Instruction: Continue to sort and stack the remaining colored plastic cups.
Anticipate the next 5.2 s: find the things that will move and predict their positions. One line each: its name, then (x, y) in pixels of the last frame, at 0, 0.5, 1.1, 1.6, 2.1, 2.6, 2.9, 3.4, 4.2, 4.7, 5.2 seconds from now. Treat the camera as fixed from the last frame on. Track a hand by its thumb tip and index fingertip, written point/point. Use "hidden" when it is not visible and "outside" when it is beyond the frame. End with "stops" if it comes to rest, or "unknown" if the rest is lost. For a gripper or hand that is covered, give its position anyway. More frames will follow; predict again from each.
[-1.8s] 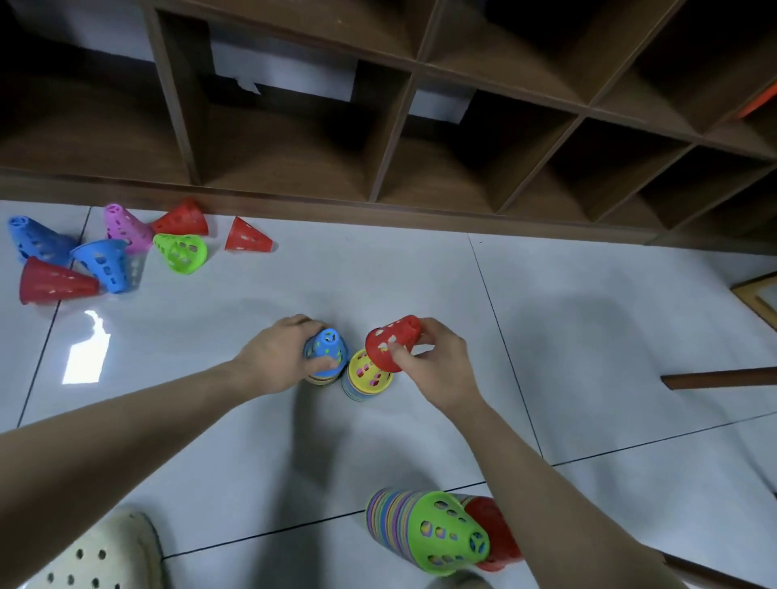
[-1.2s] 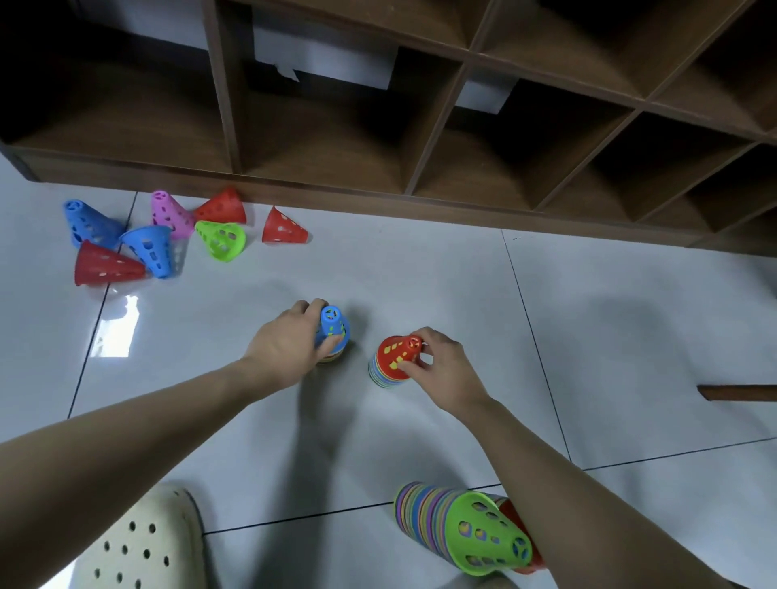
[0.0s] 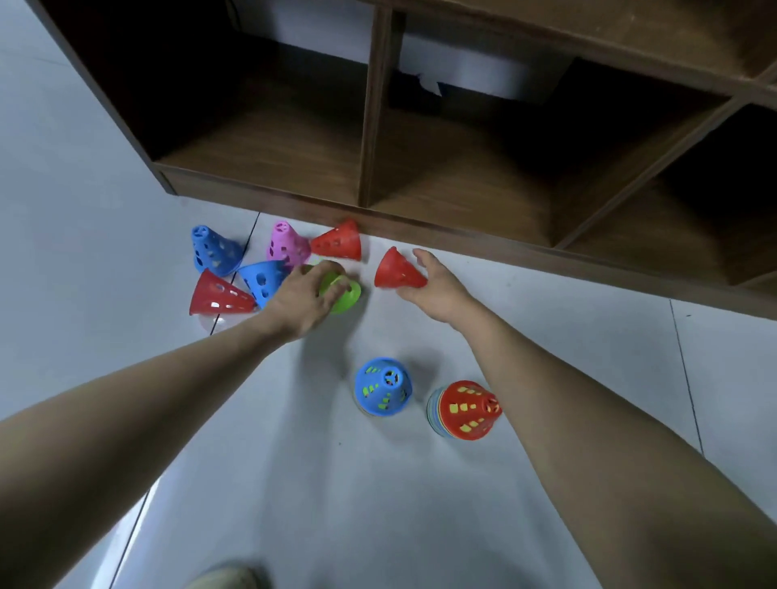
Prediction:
green perforated plastic cup: (341, 293) (337, 320) (334, 333) (388, 352) (385, 385) stops
red perforated plastic cup: (397, 271) (400, 268) (508, 351) (473, 433) (471, 425) (464, 419) stops
red perforated plastic cup: (218, 295) (218, 295) (218, 295) (218, 295) (218, 295) (218, 295) (218, 295) (180, 315) (213, 287) (235, 262) (358, 287)
blue perforated plastic cup: (262, 281) (262, 281) (262, 281) (262, 281) (262, 281) (262, 281) (262, 281) (262, 281) (259, 308) (294, 275) (442, 310)
left hand: (349, 282)/(342, 276) (350, 322)/(326, 310) (340, 320)/(341, 318) (407, 378)/(389, 330) (391, 416)/(390, 349) (234, 306)/(217, 262) (210, 339)/(213, 286) (178, 330)/(156, 298) (225, 302)/(222, 288) (239, 269)/(246, 257) (365, 312)/(374, 287)
right hand: (400, 292)/(415, 255) (389, 281)/(412, 272) (492, 361)/(510, 323) (463, 435)/(476, 410) (455, 419)/(473, 401) (435, 345)/(460, 330) (244, 337)/(256, 315) (263, 330)/(279, 304) (235, 333)/(251, 300) (272, 294)/(290, 262) (448, 339)/(466, 304)

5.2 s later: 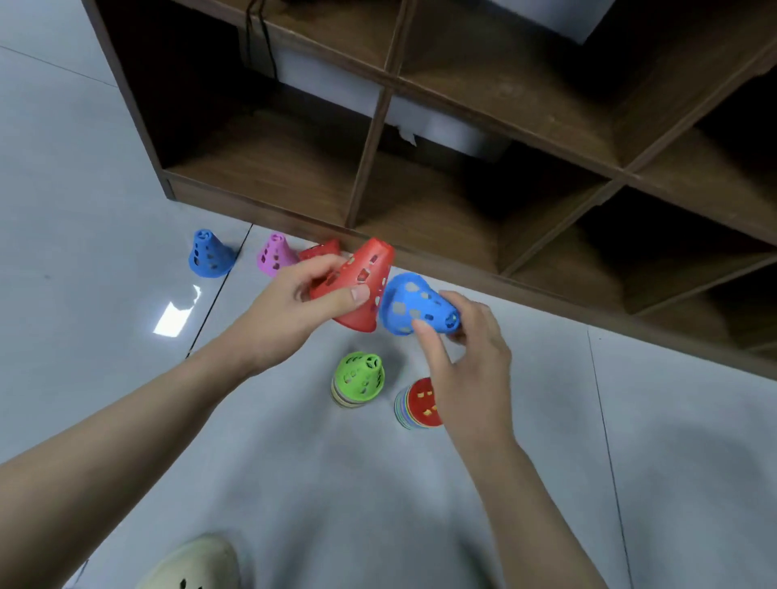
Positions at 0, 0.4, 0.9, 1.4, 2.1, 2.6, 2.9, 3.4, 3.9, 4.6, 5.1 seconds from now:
red perforated plastic cup: (357, 284) (358, 340) (363, 378) (363, 379) (363, 379) (363, 379) (363, 379) (363, 379) (363, 379) hidden hidden
blue perforated plastic cup: (416, 306) (442, 397) (433, 402) (433, 402) (433, 402) (433, 402) (433, 402) (433, 402) hidden hidden hidden
pink perforated plastic cup: (277, 255) (277, 255) (277, 255) (277, 255) (279, 254) (287, 281) (303, 286) (312, 302) (378, 348) (364, 378) (362, 379)
red perforated plastic cup: (322, 251) (322, 251) (322, 251) (322, 251) (309, 257) (357, 288) (400, 278) (465, 354) (435, 404) stops
left hand: (368, 296)/(371, 283) (373, 360)/(363, 327) (370, 398)/(370, 364) (287, 318)/(281, 283) (275, 264)/(278, 233) (289, 288)/(286, 272) (305, 290)/(297, 273) (321, 303)/(307, 285) (390, 360)/(378, 328) (367, 391)/(374, 363) (232, 290)/(214, 242)
right hand: (422, 323)/(435, 299) (442, 398)/(457, 395) (430, 400)/(451, 408) (388, 315)/(406, 301) (307, 263)/(306, 233) (353, 295)/(363, 280) (386, 284)/(403, 261) (460, 358)/(477, 331) (436, 415)/(449, 394) (432, 407)/(450, 393) (418, 405)/(442, 374)

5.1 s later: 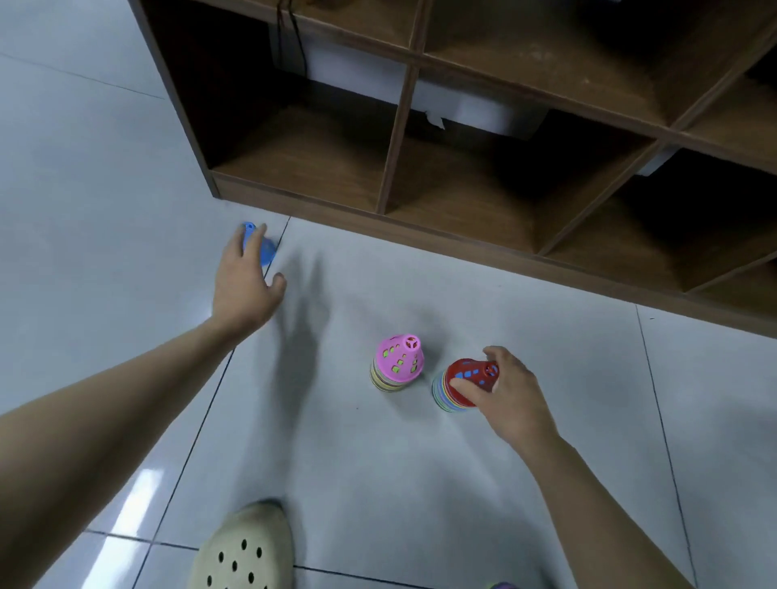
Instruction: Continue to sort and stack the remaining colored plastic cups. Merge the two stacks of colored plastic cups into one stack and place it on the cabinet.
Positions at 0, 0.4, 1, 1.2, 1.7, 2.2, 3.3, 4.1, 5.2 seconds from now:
red perforated plastic cup: (470, 380) (471, 381) (471, 381) (471, 381) (471, 381) (472, 381) (496, 381) (537, 305) (449, 340)
blue perforated plastic cup: (259, 245) (264, 241) (364, 246) (402, 301) (404, 358) (410, 363) (410, 363) (410, 363) hidden
short stack of multicolored cups: (460, 386) (460, 386) (460, 386) (460, 386) (460, 386) (462, 387) (477, 387) (494, 308) (438, 354)
left hand: (276, 277)/(259, 232) (272, 253)/(252, 216) (365, 241)/(357, 233) (407, 302)/(405, 285) (404, 368)/(415, 340) (432, 429)/(433, 425) (467, 427)/(469, 406) (447, 360)/(446, 318) (414, 389)/(428, 358)
right hand: (457, 383)/(481, 353) (475, 354)/(484, 341) (485, 389)/(504, 354) (477, 393)/(499, 354) (484, 401)/(511, 366) (464, 387)/(479, 356) (495, 382)/(498, 360) (531, 307)/(541, 280) (438, 341)/(451, 322)

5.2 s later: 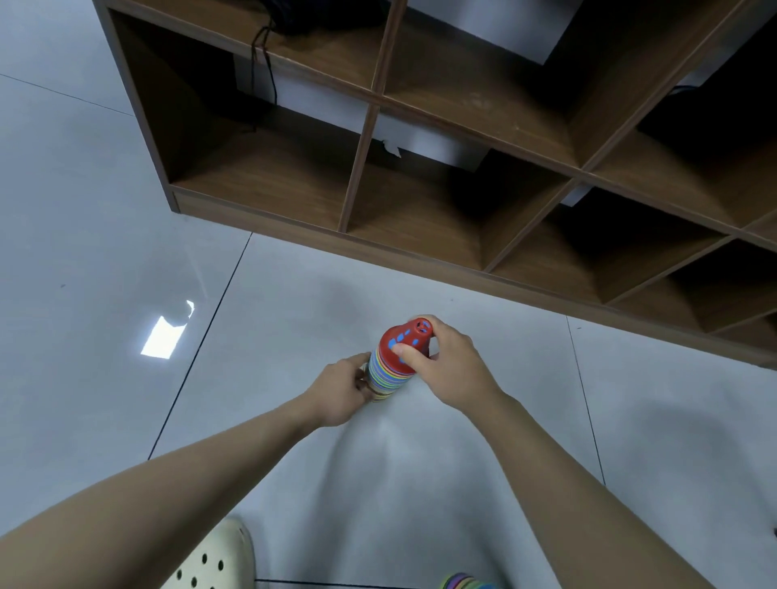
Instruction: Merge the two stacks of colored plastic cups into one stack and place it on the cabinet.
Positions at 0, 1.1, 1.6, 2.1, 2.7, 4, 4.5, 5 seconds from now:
red perforated plastic cup: (406, 344) hidden (454, 366) stops
short stack of multicolored cups: (396, 358) (457, 401) stops
multicolored cup stack with green top: (467, 582) (467, 582) (467, 582) outside (486, 556) (537, 521) (669, 429) (703, 236)
left hand: (373, 393)/(386, 363) (498, 436)/(497, 443) outside/(472, 555) outside/(440, 568) outside outside/(509, 578) (648, 570)/(602, 500) (599, 381)/(571, 307)
right hand: (395, 345)/(407, 328) outside outside outside outside (636, 544)/(630, 528) outside outside

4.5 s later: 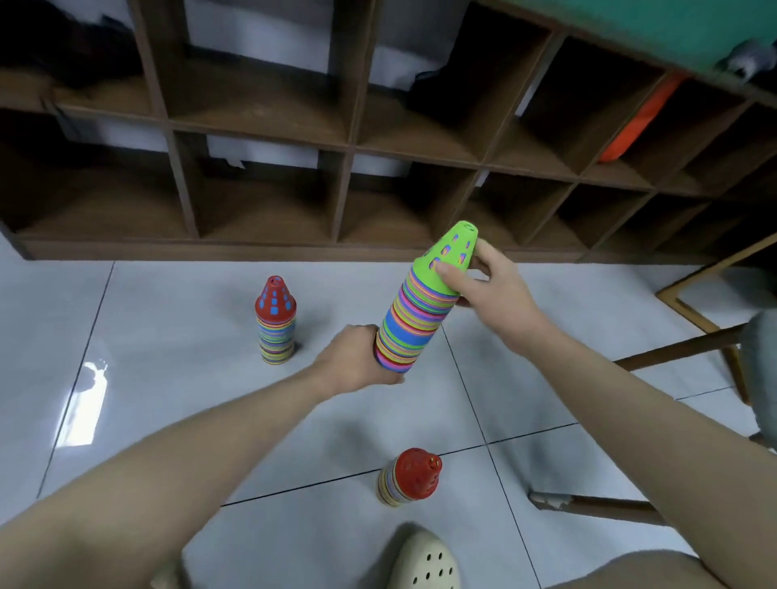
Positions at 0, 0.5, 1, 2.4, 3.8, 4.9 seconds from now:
multicolored cup stack with green top: (424, 300) (347, 165) (302, 212) (274, 258) (275, 268) (275, 268)
left hand: (404, 379)/(386, 355) (303, 263)/(284, 227) (297, 292)/(283, 261) (277, 313)/(268, 288) (358, 378)/(355, 362) (370, 507)/(378, 471)
right hand: (437, 265)/(443, 255) (362, 121)/(389, 105) (290, 176)/(316, 153) (258, 244)/(270, 212) (415, 447)/(402, 405) (421, 471)/(400, 454)

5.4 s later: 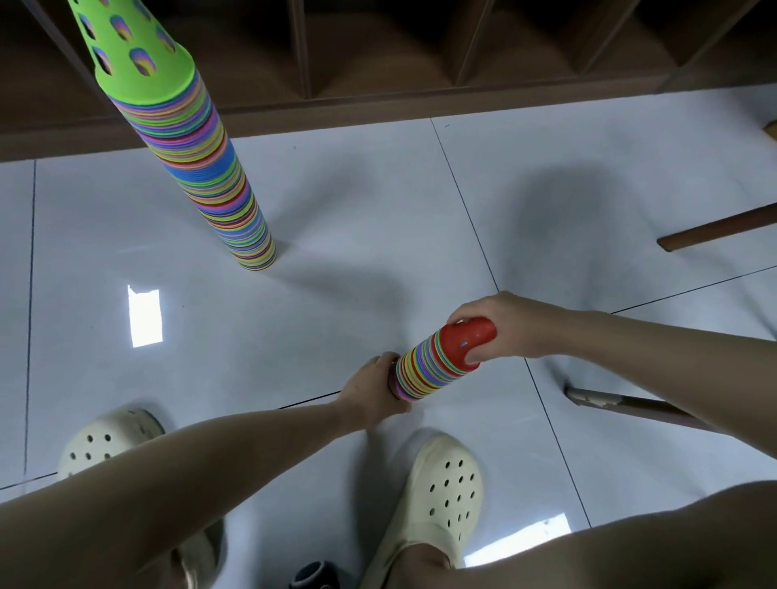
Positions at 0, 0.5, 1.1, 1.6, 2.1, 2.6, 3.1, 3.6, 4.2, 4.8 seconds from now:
multicolored cup stack with solid red top: (439, 359) (437, 316) outside outside outside outside outside outside outside outside
left hand: (410, 405)/(402, 365) (421, 380)/(407, 343) (370, 131)/(362, 56) outside (95, 10)/outside (136, 89)/(118, 44) (145, 90)/(131, 45) (144, 77)/(129, 14) (118, 35)/outside (45, 128)/outside
right hand: (467, 358)/(448, 332) (444, 309)/(443, 269) outside unknown

